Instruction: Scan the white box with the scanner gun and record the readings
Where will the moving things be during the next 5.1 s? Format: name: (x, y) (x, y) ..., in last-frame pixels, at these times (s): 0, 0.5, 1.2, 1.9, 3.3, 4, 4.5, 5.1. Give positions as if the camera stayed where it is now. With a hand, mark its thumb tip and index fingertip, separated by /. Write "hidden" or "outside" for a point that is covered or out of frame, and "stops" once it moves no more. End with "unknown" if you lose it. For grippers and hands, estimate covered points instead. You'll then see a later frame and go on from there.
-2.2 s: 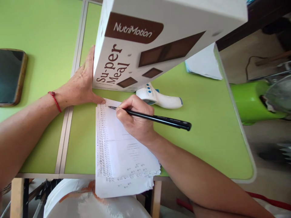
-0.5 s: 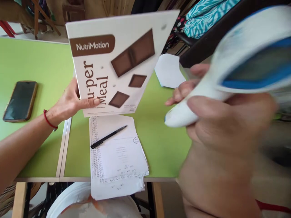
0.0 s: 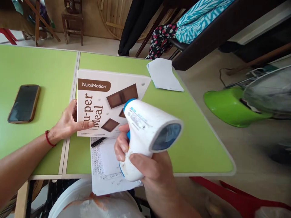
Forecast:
white NutriMotion box: (107, 103) (106, 103) (107, 104) (108, 104) (112, 78) (113, 81) stops
white and blue scanner gun: (145, 134) (125, 127) (126, 129) (127, 130) (132, 109) (129, 112) stops
black pen: (100, 141) (100, 141) (100, 141) (100, 141) (100, 141) (126, 117) (123, 123) (120, 124)
left hand: (96, 124)/(89, 106) (95, 127)/(88, 109) (95, 129)/(90, 110) (93, 131)/(90, 107) (94, 104)/(91, 90) (96, 122)/(92, 88) stops
right hand: (122, 153)/(123, 131) (107, 142)/(106, 128) (108, 142)/(110, 144) (109, 143)/(109, 136) (131, 115)/(129, 105) (124, 123)/(124, 125) (104, 120)/(108, 122) (104, 121)/(108, 125)

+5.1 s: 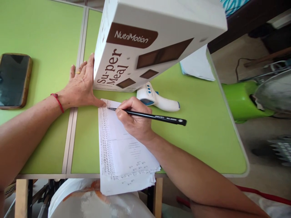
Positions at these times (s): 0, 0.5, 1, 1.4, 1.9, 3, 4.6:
white NutriMotion box: (145, 45) (145, 45) (145, 45) (145, 45) (145, 45) (145, 45) (141, 40)
white and blue scanner gun: (156, 99) (156, 99) (156, 99) (156, 99) (156, 99) (156, 99) (150, 95)
black pen: (148, 116) (147, 116) (148, 115) (148, 116) (150, 115) (150, 116) (124, 127)
left hand: (103, 109)/(103, 66) (103, 109)/(103, 64) (103, 110)/(104, 65) (105, 109)/(104, 65) (105, 109)/(105, 66) (106, 109)/(106, 65) (115, 81)/(106, 46)
right hand: (117, 109)/(122, 115) (115, 109)/(122, 115) (117, 109)/(124, 115) (117, 109)/(123, 115) (120, 108)/(126, 114) (119, 109)/(126, 114) (157, 108)/(149, 102)

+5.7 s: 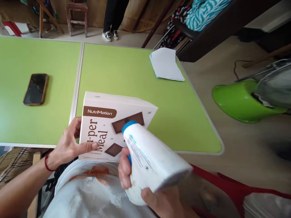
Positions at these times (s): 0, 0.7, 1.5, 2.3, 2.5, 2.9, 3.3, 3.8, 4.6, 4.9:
white NutriMotion box: (113, 127) (109, 127) (109, 126) (99, 68) (103, 69) (107, 72) (109, 72) stops
white and blue scanner gun: (148, 163) (130, 158) (130, 154) (150, 98) (132, 99) (128, 100) stops
black pen: (110, 119) (110, 119) (110, 119) (110, 119) (110, 119) (110, 119) (109, 121) (125, 107) (117, 110) (117, 111)
left hand: (100, 144)/(91, 124) (99, 142)/(90, 124) (100, 145)/(93, 127) (92, 96)/(84, 74) (95, 88)/(90, 69) (97, 92)/(93, 74) unknown
right hand: (140, 197)/(126, 158) (121, 171)/(113, 156) (121, 171)/(117, 172) (139, 115)/(141, 100) (131, 106)/(132, 95) (129, 105)/(130, 98) (122, 116)/(118, 116) (109, 108)/(111, 107) (103, 109)/(107, 113) (103, 108)/(107, 113)

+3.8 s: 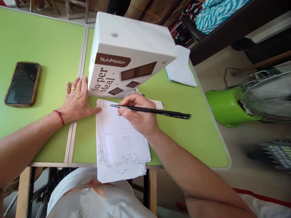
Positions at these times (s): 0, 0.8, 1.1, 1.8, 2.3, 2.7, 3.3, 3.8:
black pen: (151, 111) (134, 114) (135, 115) (135, 115) (135, 115) stops
right hand: (120, 109)/(123, 108) (111, 109)/(115, 114) (111, 109)/(116, 114) (111, 109)/(116, 114) (111, 109)/(117, 114) (113, 109)/(118, 114) stops

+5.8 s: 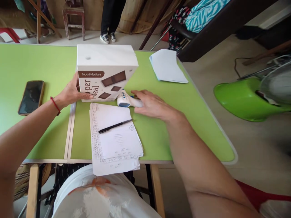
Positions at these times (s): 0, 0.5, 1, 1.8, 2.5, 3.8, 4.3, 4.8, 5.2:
white NutriMotion box: (104, 74) (103, 109) (105, 150) (105, 149) (104, 147) (108, 70) stops
white and blue scanner gun: (129, 100) (130, 122) (133, 203) (129, 195) (137, 192) (131, 100) stops
black pen: (115, 126) hidden hidden hidden hidden (115, 127) (132, 113) (129, 115) (128, 116)
left hand: (96, 100)/(95, 74) (89, 131)/(86, 111) (94, 170)/(88, 143) (96, 169)/(89, 142) (94, 172)/(87, 138) unknown

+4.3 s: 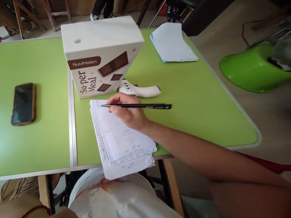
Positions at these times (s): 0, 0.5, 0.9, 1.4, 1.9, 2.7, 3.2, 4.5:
black pen: (137, 106) (134, 109) (133, 110) (133, 110) (133, 110) (135, 109) (136, 109) (159, 128)
right hand: (110, 107)/(109, 105) (107, 108)/(112, 111) (107, 109)/(110, 112) (106, 110)/(109, 113) (107, 109)/(110, 113) (108, 109)/(112, 112) (109, 109)/(112, 112) (128, 106)/(123, 111)

